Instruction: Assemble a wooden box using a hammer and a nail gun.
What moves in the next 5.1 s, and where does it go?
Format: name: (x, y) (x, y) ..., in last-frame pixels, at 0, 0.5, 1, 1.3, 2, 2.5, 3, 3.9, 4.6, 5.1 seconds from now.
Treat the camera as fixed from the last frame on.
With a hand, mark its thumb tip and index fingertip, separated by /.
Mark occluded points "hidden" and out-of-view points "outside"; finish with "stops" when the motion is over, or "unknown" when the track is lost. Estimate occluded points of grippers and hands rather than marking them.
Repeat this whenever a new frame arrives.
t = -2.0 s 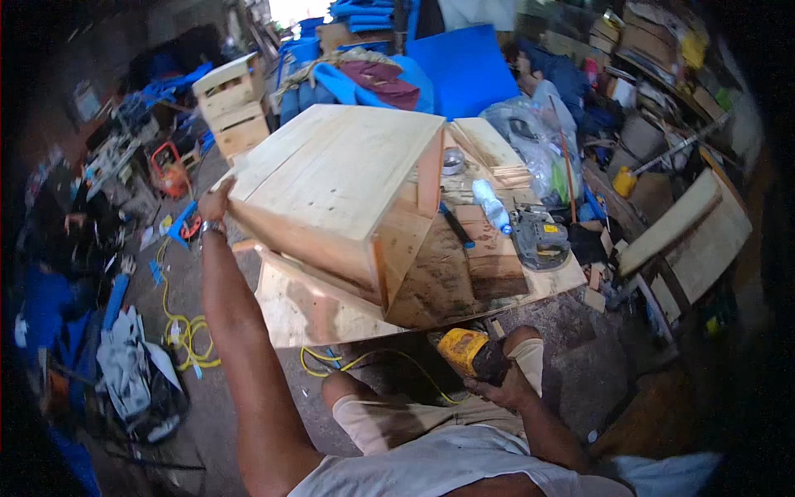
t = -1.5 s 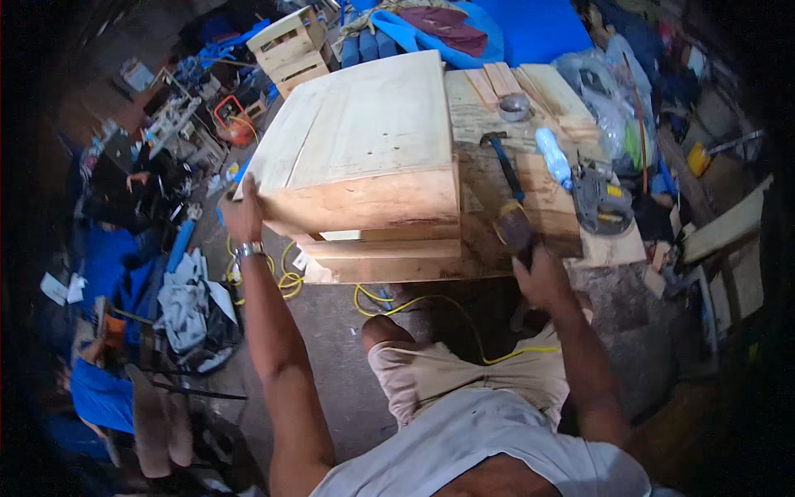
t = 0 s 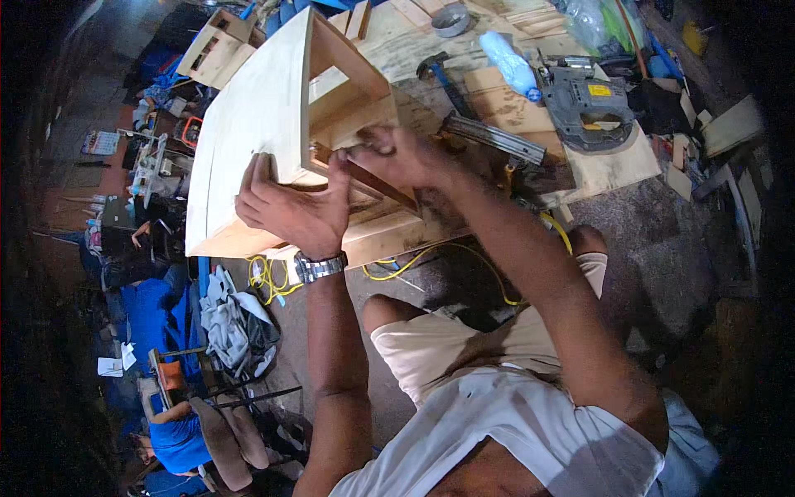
wooden box: (298, 139) (279, 154) (285, 129) (266, 137) (285, 150) (280, 159) (284, 163) (274, 173) (278, 174) (307, 152)
blue-handled claw hammer: (447, 84) (450, 74) (465, 73) (451, 56) (612, 167) (596, 174) (603, 186) (547, 160) (482, 118) (507, 100)
narrow wooden strip: (376, 181) (363, 177) (358, 182) (358, 182) (358, 182) (358, 182) (358, 182) (358, 182) (358, 182) (346, 196)
left hand: (341, 155)/(266, 157) (346, 150)/(268, 151) (326, 179)/(282, 142) (296, 189)/(273, 155) (274, 180)/(271, 153) (273, 183)/(268, 158) (273, 185)/(268, 162) (263, 197)/(261, 175) (296, 193)/(259, 168) (304, 193)/(310, 160)
right hand: (357, 157)/(356, 146) (464, 91)/(468, 85) (475, 72)/(481, 79) (457, 74)/(469, 77) (597, 215)/(539, 224) (580, 209)/(528, 215) (568, 206)/(512, 222) (532, 197)/(493, 223) (517, 164)/(524, 149) (534, 120)/(543, 105)

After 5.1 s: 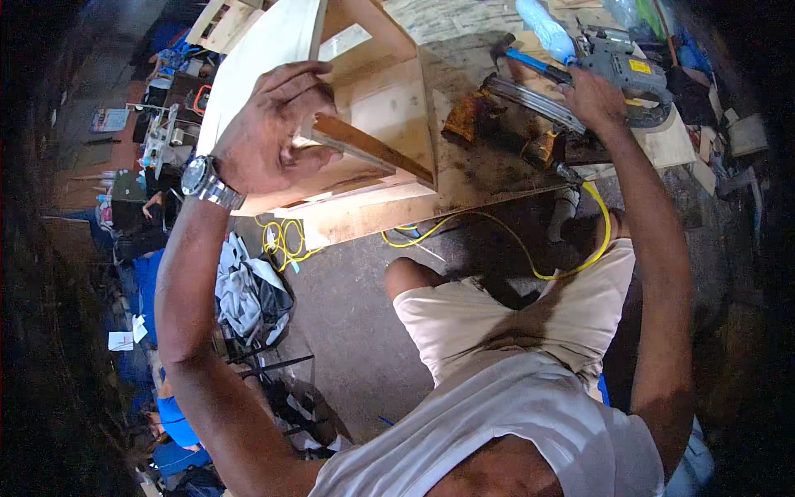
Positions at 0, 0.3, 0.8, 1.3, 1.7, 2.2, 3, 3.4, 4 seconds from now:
wooden box: (325, 102) (314, 118) (284, 164) (302, 164) (307, 157) (299, 145) (288, 134) (287, 129) (300, 130)
yellow nail gun: (507, 122) (496, 117) (457, 188) (394, 266) (393, 262) (372, 266) (352, 269) (330, 270) (301, 278)
blue-handled claw hammer: (537, 65) (544, 79) stops
narrow wooden strip: (373, 148) (368, 143) (360, 162) hidden hidden hidden hidden hidden hidden
left hand: (321, 148)/(329, 110) (327, 144)/(327, 107) (336, 146)/(326, 119) (342, 138)/(328, 112) (340, 136)/(326, 112) (340, 136)/(324, 111) (185, 80)/(274, 20) (166, 85)/(268, 21) (172, 84)/(272, 18)
right hand: (565, 87)/(575, 72) (511, 129)/(521, 115) (532, 186)/(519, 153) (482, 261)/(447, 225) (477, 249)/(452, 220) (470, 244)/(436, 206) (458, 259)/(427, 209) (454, 257)/(411, 197) (433, 255)/(388, 201)

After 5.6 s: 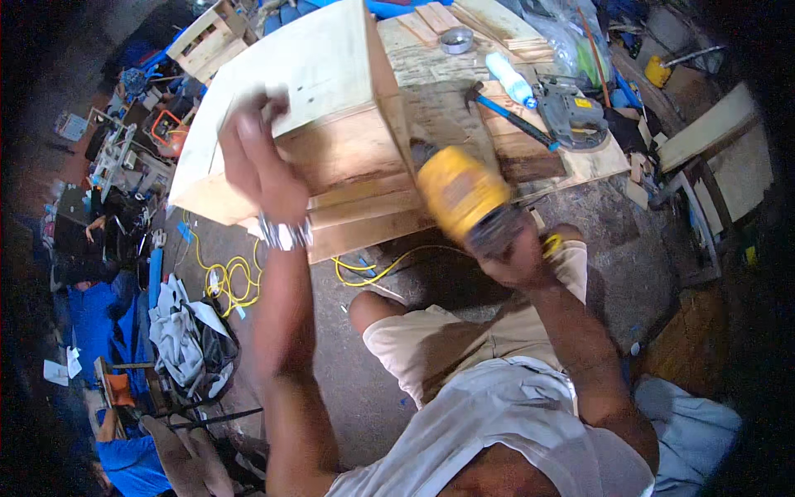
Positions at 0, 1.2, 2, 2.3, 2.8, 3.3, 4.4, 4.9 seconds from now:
yellow nail gun: (470, 199) (586, 217) (582, 212) (577, 202) (564, 215) (556, 232) (555, 217) (558, 215)
gray strip of nails: hidden hidden hidden (484, 64) (484, 64) (487, 64) (557, 98) (563, 166)
plastic bottle with blue cap: (509, 80) (509, 80) (509, 80) (509, 80) (477, 105) (479, 97) (490, 83) (490, 83)
left hand: (256, 121)/(268, 93) (528, 286)/(535, 252) (493, 52)/(479, 40) (489, 75)/(464, 50) (477, 71)/(465, 65) (478, 64)/(468, 55) (552, 113)/(550, 118) (568, 163)/(561, 164)
right hand: (466, 230)/(473, 193) (608, 232)/(582, 225) (607, 226)/(586, 230) (606, 214)/(573, 204) (595, 225)/(564, 219) (579, 230)/(550, 231) (580, 221)/(558, 225) (582, 219)/(561, 218)

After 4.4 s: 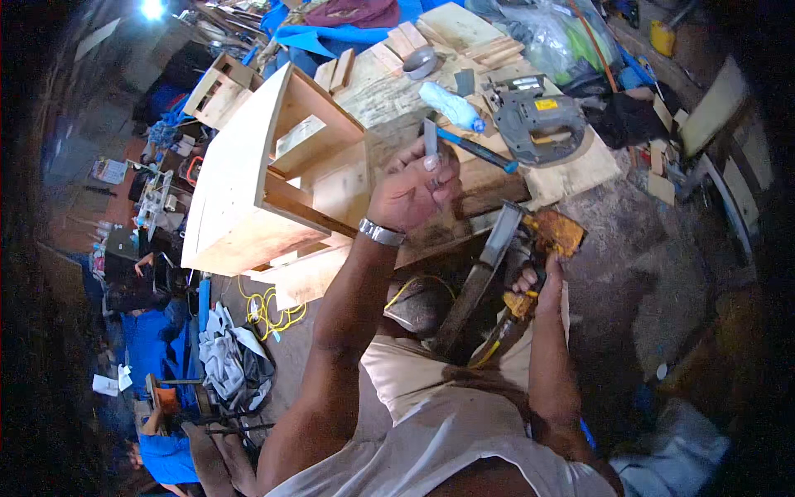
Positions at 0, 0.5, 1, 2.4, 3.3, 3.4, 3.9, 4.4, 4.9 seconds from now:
yellow nail gun: (528, 248) (530, 247) (529, 246) (526, 249) (535, 247) (533, 247) (545, 251) (513, 250) (492, 248)
gray strip of nails: (431, 139) (491, 205) (499, 226) (501, 240) hidden hidden hidden hidden hidden
left hand: (436, 157)/(442, 161) (502, 199)/(498, 200) (507, 221)/(502, 217) (500, 234)/(489, 205) (437, 314)/(437, 273) (447, 302)/(447, 262) (463, 281)/(464, 247) (429, 293)/(426, 252) (389, 306)/(389, 261)
right hand: (559, 251)/(533, 258) (560, 248)/(536, 249) (556, 249)/(531, 252) (564, 260)/(524, 244) (568, 250)/(531, 239) (567, 250)/(531, 240) (576, 247)/(542, 241) (548, 250)/(514, 248) (528, 243)/(493, 245)

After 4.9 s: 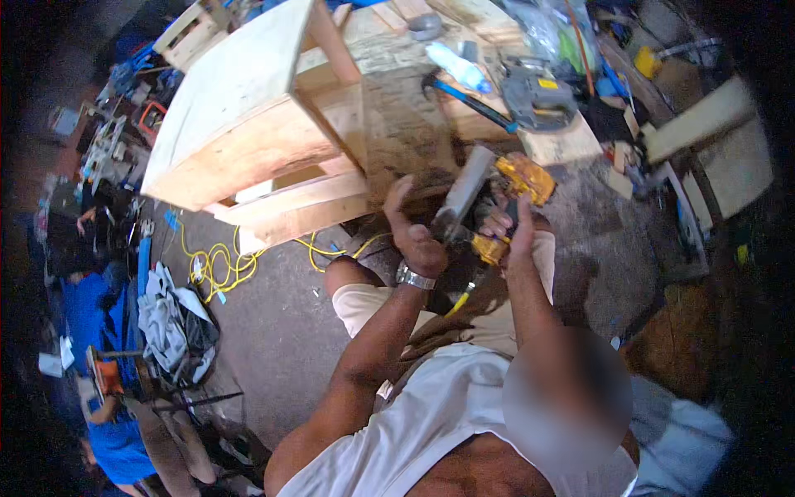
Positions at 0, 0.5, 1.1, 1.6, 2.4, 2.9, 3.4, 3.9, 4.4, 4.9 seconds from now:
wooden box: (258, 127) (279, 120) (291, 111) (284, 112) (264, 122) (263, 117) (277, 111) stops
yellow nail gun: (499, 196) (412, 201) (346, 185) (354, 194) (421, 178) (463, 95) (313, 9) (277, 25) (268, 33) (384, 10)
left hand: (422, 227)/(414, 188) (212, 112)/(211, 110) (218, 110)/(216, 105) (217, 110)/(217, 104) (208, 119)/(214, 109) (206, 125)/(217, 114) (215, 121)/(221, 113) stops
right hand: (533, 197)/(501, 194) (444, 229)/(426, 169) (392, 205)/(357, 160) (393, 210)/(371, 170) (422, 213)/(416, 195) (477, 132)/(473, 122) outside/(367, 7) (275, 12)/(330, 12) (256, 17)/(313, 18) (416, 43)/(434, 25)

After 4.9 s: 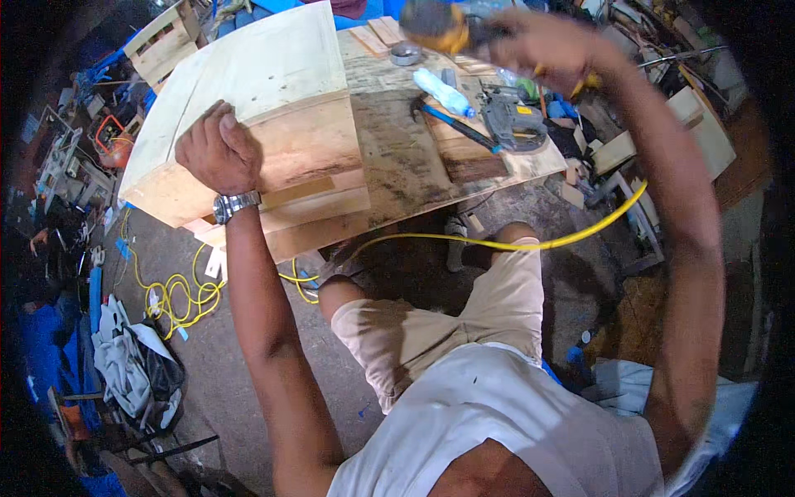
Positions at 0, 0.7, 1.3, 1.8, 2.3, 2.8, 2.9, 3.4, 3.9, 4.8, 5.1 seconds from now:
wooden box: (258, 124) (247, 152) (264, 146) (268, 113) (248, 103) stops
yellow nail gun: (453, 31) (430, 169) stops
blue-handled claw hammer: (453, 123) (442, 115) (449, 129) (447, 152) (450, 152) (446, 157) (448, 159) (434, 132) (478, 111) (491, 109) (485, 31)
left hand: (231, 114)/(233, 108) (225, 154)/(187, 138) (211, 120)/(222, 144) (341, 1)/(333, 14) (412, 57)/(406, 57) (407, 69)/(400, 65) (414, 66)/(405, 63) (385, 5)/(393, 9) (412, 24)/(432, 44) (341, 167)/(370, 164) (314, 106)/(322, 125)
right hand: (479, 67)/(479, 52) (454, 125)/(455, 125) (474, 146)/(471, 135) (474, 169)/(469, 157) (477, 166)/(472, 153) (471, 170)/(470, 162) (475, 169)/(474, 165) (460, 146)/(460, 145) (494, 139)/(502, 150) (530, 122)/(539, 142) (525, 60)/(536, 79)

